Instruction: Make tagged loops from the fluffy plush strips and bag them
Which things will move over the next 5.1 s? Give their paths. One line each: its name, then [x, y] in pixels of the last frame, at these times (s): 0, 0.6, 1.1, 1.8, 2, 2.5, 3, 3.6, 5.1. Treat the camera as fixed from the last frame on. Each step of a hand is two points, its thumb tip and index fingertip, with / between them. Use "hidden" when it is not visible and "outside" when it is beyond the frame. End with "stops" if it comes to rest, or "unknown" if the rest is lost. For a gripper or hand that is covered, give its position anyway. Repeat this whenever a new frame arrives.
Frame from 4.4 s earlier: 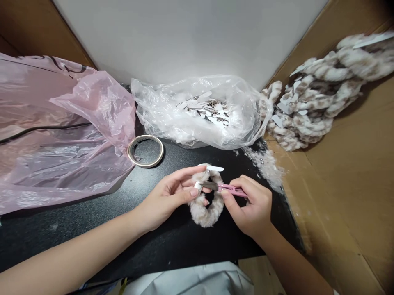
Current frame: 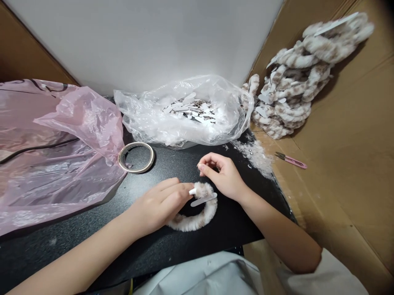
fluffy plush loop with white tag: [193, 207] [185, 197] [189, 200] [185, 180] stops
left hand: [185, 199]/[190, 204] [182, 182]/[180, 177] [186, 189]/[176, 180] [189, 194]/[181, 186] [191, 194]/[183, 183] [186, 186]/[182, 185] [182, 191]/[177, 193] [185, 192]/[182, 193] [185, 192]/[182, 197]
right hand: [199, 165]/[200, 168] [238, 134]/[231, 143] [252, 139]/[251, 140] [200, 174]/[201, 170] [187, 187]/[191, 185] [188, 185]/[191, 188] [192, 181]/[194, 187] [192, 187]/[192, 187] [194, 190]/[194, 186]

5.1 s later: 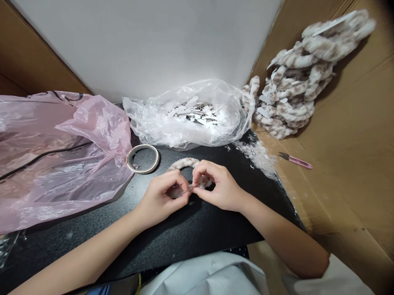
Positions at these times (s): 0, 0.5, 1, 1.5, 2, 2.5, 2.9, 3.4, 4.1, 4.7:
fluffy plush loop with white tag: [188, 178] [189, 178] [189, 178] [187, 177] [185, 178] [203, 161] [191, 170] [182, 179] [184, 179] [194, 179]
pink plastic bag: [62, 159] [62, 159] [62, 159] [62, 159] [62, 159] [62, 159] [62, 159] [62, 159] [62, 159] [46, 159]
left hand: [188, 191]/[185, 195] [188, 192]/[185, 196] [189, 192]/[185, 195] [189, 193]/[187, 200] [190, 195]/[192, 205] [186, 175]/[183, 156] [177, 164]/[178, 170] [167, 156]/[167, 169] [173, 163]/[170, 174] [113, 159]/[114, 164]
right hand: [197, 189]/[196, 185] [197, 185]/[195, 177] [198, 189]/[191, 184] [197, 187]/[190, 181] [194, 194]/[195, 187] [214, 153]/[218, 148] [206, 150]/[206, 152] [193, 168]/[196, 172] [196, 167]/[203, 178] [205, 166]/[205, 181]

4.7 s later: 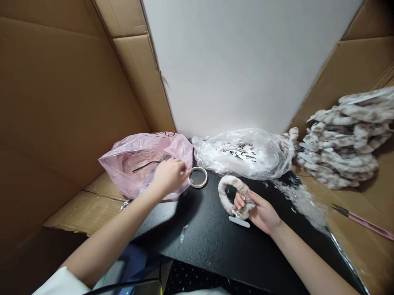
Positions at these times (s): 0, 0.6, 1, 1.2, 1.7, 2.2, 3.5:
fluffy plush loop with white tag: [236, 197] [184, 198] [161, 156] [164, 159] stops
pink plastic bag: [147, 164] [157, 165] [153, 164] [152, 165] [169, 159] stops
bunch of tagged plush loops: [360, 111] [360, 111] [360, 111] [360, 111] [360, 111] [370, 102] [390, 75]
left hand: [187, 170]/[185, 174] [151, 131]/[159, 116] [150, 115]/[148, 120] [154, 116]/[152, 113] [223, 181]/[233, 164] [207, 187]/[213, 174] [209, 188]/[215, 179]
right hand: [247, 188]/[245, 202] [176, 182]/[183, 195] [158, 163]/[155, 159] [163, 172]/[159, 163] [234, 174]/[231, 151] [333, 137]/[341, 94] outside

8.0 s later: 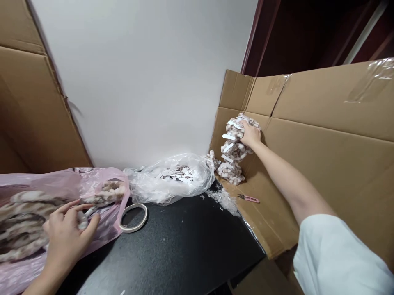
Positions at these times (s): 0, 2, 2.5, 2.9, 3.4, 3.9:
bunch of tagged plush loops: [240, 138] hidden [66, 199] [55, 202] [36, 221] [55, 214]
fluffy plush loop with white tag: hidden hidden hidden outside outside [148, 205]

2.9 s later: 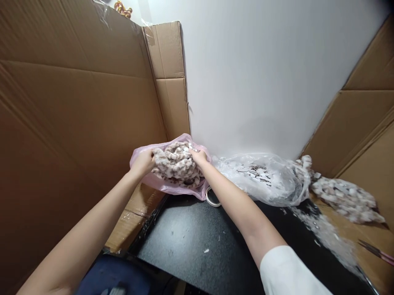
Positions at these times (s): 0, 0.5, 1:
bunch of tagged plush loops: [179, 165] [173, 173] [187, 174]
fluffy plush loop with white tag: [164, 158] [157, 150] [235, 192]
left hand: [157, 157]/[162, 156] [147, 145]/[149, 146] [230, 182]/[226, 171]
right hand: [190, 149]/[193, 149] [186, 157]/[189, 157] [240, 207]/[241, 204]

